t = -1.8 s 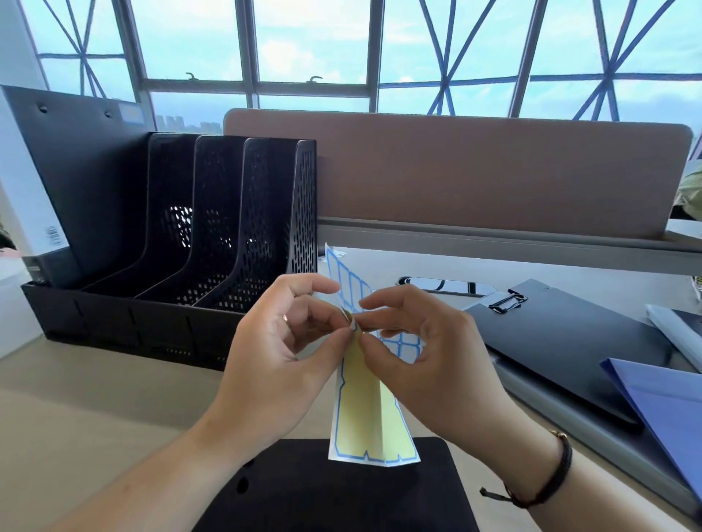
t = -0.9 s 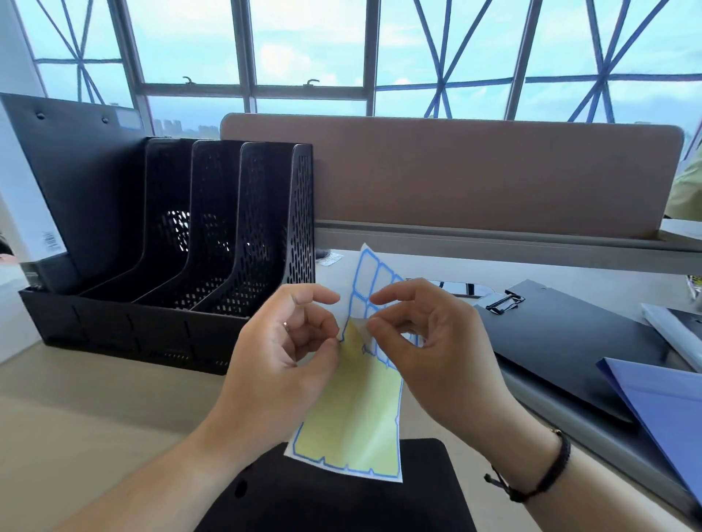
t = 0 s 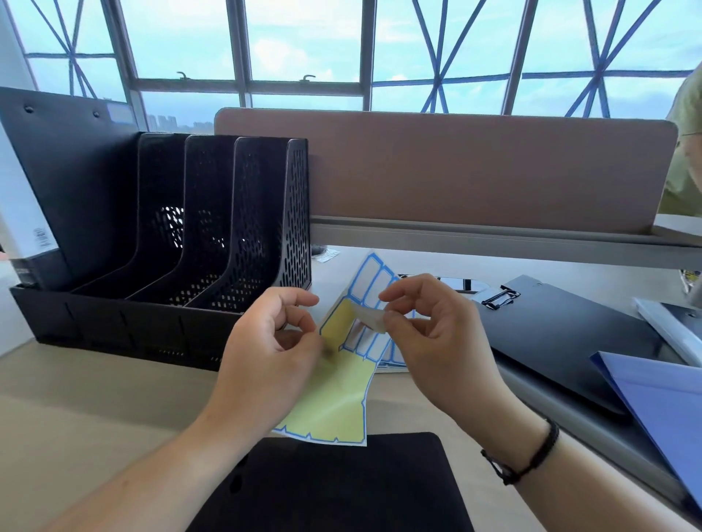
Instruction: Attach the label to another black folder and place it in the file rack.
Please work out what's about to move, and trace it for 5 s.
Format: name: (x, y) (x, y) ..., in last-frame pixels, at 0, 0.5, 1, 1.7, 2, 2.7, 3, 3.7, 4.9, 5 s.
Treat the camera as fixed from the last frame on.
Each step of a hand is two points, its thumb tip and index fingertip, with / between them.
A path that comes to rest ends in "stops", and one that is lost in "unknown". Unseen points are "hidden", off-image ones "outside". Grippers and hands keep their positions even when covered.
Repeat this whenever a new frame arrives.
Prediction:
label sheet with exposed yellow backing: (342, 362) (343, 357) (359, 375) stops
blue-bordered white label: (370, 318) (359, 334) (364, 333) (382, 388) (411, 431) (423, 418) (412, 418) (413, 429) (409, 454) (409, 454)
left hand: (309, 338)/(322, 304) (297, 326)/(306, 305) (326, 314)/(318, 305) (368, 373)/(359, 333) (396, 420)/(399, 378) (421, 440)/(405, 411) (388, 425)/(386, 400) (396, 429)/(395, 397) (399, 436)/(397, 420) (397, 436)/(397, 423)
right hand: (390, 313)/(381, 304) (381, 330)/(367, 324) (383, 326)/(387, 318) (406, 373)/(415, 366) (415, 411)/(414, 397) (431, 408)/(426, 391) (425, 410)/(424, 388) (419, 398)/(422, 384) (420, 442)/(420, 401) (419, 439)/(420, 400)

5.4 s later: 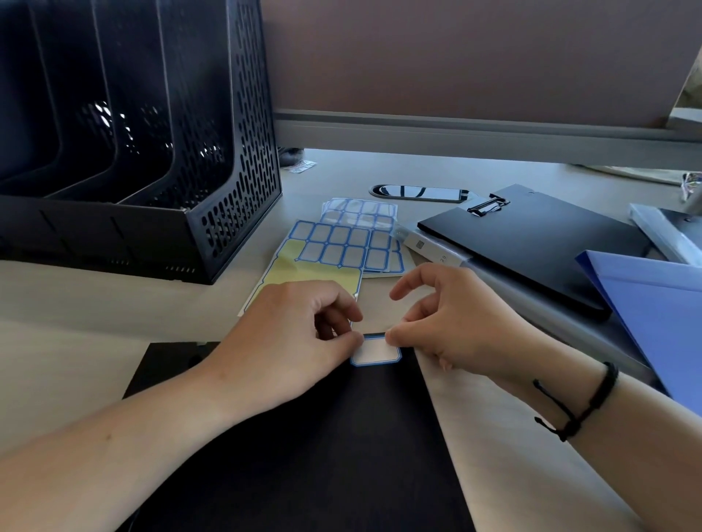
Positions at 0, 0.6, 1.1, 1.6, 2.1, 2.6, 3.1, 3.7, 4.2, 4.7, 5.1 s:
blue-bordered white label: (375, 350) (375, 352) (375, 352) (360, 345) (359, 351) (362, 353) (360, 353) (360, 351) (361, 352) (362, 351) (363, 364)
left hand: (359, 337)/(362, 325) (357, 339)/(362, 325) (363, 355)/(359, 334) (370, 359)/(355, 320) (382, 367)/(318, 324) (361, 330)/(321, 315) (360, 323)/(322, 318) (358, 340)/(320, 317) (364, 332)/(318, 311) (359, 336)/(324, 320) (259, 361)/(237, 313)
right hand: (387, 338)/(388, 300) (387, 339)/(390, 306) (394, 336)/(397, 309) (371, 339)/(385, 311) (366, 337)/(395, 330) (364, 324)/(399, 305) (357, 321)/(394, 309) (363, 343)/(393, 314) (363, 327)/(398, 311) (367, 323)/(398, 310) (397, 467)/(394, 328)

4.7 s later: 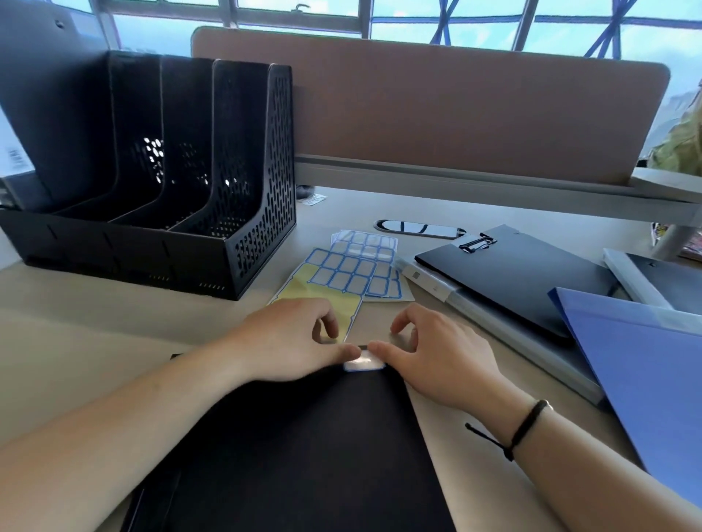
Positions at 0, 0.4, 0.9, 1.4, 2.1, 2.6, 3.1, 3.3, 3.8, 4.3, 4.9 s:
blue-bordered white label: (364, 361) (365, 368) (328, 386) (335, 296) (86, 10) outside outside outside outside (45, 5) (62, 14)
black clipboard folder: (302, 452) (302, 452) (295, 475) (300, 429) (119, 229) outside (16, 58) (54, 82) (34, 77) (13, 94) outside
left hand: (362, 349)/(332, 335) (283, 363)/(263, 324) (220, 428)/(196, 373) (155, 324)/(152, 289) outside outside outside outside outside (8, 130)/outside (224, 204)/(224, 161)
right hand: (369, 338)/(395, 330) (389, 445)/(391, 343) (373, 530)/(385, 391) (373, 430)/(367, 404) (142, 151)/(191, 135) outside outside/(53, 131) outside/(56, 152) unknown

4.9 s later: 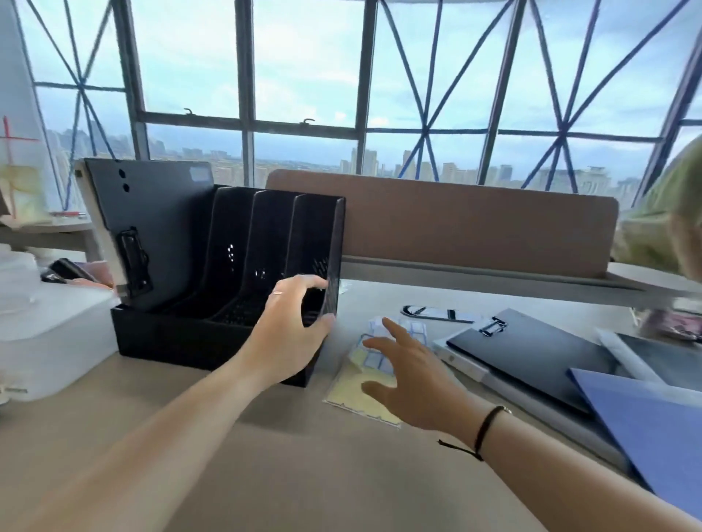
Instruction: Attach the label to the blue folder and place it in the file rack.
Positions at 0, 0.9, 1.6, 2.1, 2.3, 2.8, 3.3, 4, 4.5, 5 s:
label sheet with exposed yellow backing: (362, 382) (362, 382) (362, 382) (362, 382) (362, 382) (362, 382) (362, 382) (362, 382) (393, 375) (427, 328)
blue folder: (653, 428) (653, 428) (694, 499) (631, 464) (561, 446) (438, 506) outside (432, 477) stops
left hand: (329, 313)/(327, 281) (643, 431)/(618, 398) (690, 409)/(628, 392) (636, 382)/(581, 385) (543, 370)/(511, 383) (408, 468)/(382, 384) (387, 485)/(346, 451) (391, 371)/(355, 332) (402, 382)/(363, 336) (418, 322)/(400, 287)
right hand: (361, 384)/(361, 337) outside outside outside (652, 432)/(695, 399) (489, 456)/(510, 380) outside/(472, 448) (424, 421)/(427, 375) (424, 417)/(426, 373) (457, 368)/(464, 340)

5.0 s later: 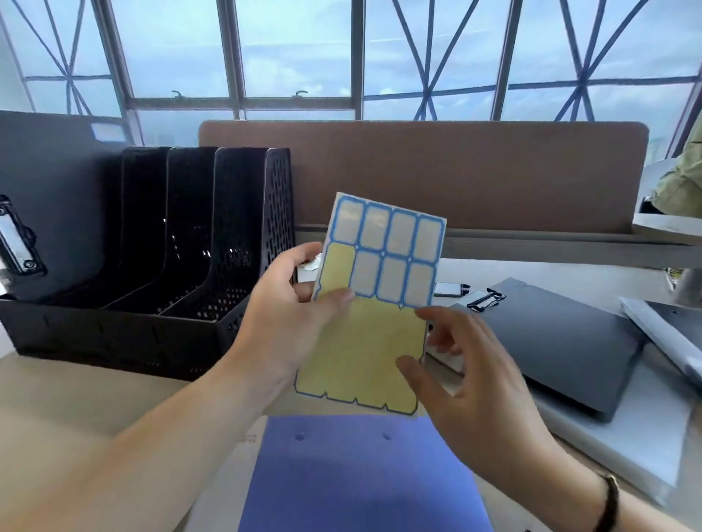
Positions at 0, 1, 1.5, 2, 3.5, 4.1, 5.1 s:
label sheet with exposed yellow backing: (371, 305) (405, 421) (407, 426) (406, 429) (402, 424) (401, 427) (347, 356)
blue-bordered white label: (365, 273) hidden hidden hidden (421, 358) stops
left hand: (352, 298)/(331, 250) (404, 375)/(378, 307) (402, 377)/(377, 309) (400, 373)/(385, 308) (385, 388)/(395, 345) (380, 388)/(390, 345) (346, 382)/(326, 364)
right hand: (400, 360)/(412, 319) (394, 389)/(397, 358) (402, 381)/(401, 355) (406, 375)/(403, 352) (439, 347)/(440, 323) (446, 344)/(439, 348) (427, 355)/(429, 356)

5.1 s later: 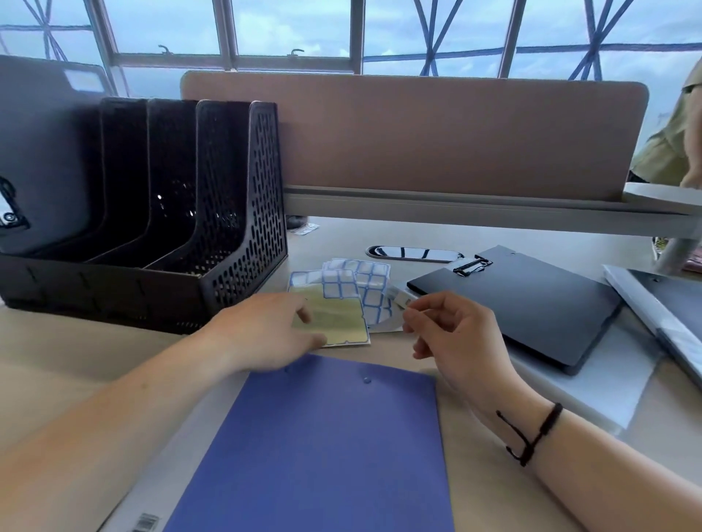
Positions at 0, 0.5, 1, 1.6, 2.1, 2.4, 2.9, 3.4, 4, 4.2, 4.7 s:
blue-bordered white label: (399, 312) (368, 338) (368, 354) (380, 377) (383, 384) stops
left hand: (328, 335)/(310, 319) (317, 348)/(301, 312) (357, 339)/(360, 314) (365, 357)/(373, 334) (370, 364)/(379, 356) (369, 365)/(379, 354) (367, 373)/(378, 357) (370, 370)/(378, 358) (376, 376)/(375, 353) (377, 373)/(375, 355) (383, 384)/(380, 351)
right hand: (407, 311)/(408, 312) (379, 342)/(381, 329) (378, 344)/(381, 332) (391, 374)/(385, 346) (393, 381)/(385, 350) (393, 381)/(386, 348) (392, 385)/(384, 350) (394, 389)/(389, 358) (386, 380)/(385, 365) (382, 373)/(385, 363) (387, 387)/(381, 361)

